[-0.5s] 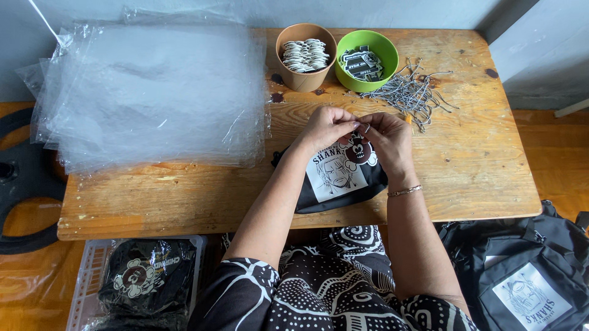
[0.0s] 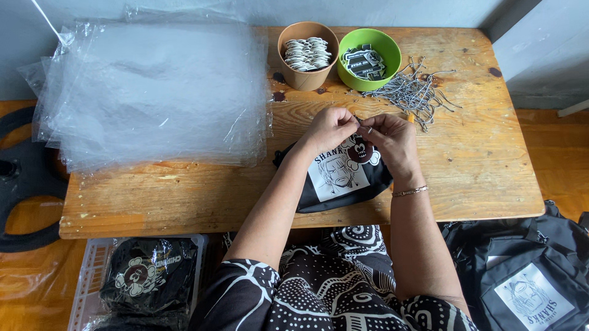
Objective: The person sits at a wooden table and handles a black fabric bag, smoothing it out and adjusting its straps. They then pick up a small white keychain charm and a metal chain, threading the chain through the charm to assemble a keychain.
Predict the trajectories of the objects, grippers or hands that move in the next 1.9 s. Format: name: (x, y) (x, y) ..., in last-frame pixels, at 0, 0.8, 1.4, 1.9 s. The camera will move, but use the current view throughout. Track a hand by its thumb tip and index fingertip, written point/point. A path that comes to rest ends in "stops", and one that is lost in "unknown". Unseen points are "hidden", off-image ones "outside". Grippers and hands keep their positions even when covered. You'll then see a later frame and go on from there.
left hand: (357, 126)/(355, 127) (356, 123)/(361, 121) (355, 121)/(356, 124) (358, 117)/(350, 112)
right hand: (356, 130)/(360, 125) (367, 129)/(365, 126) (360, 126)/(362, 127) (355, 162)/(370, 150)

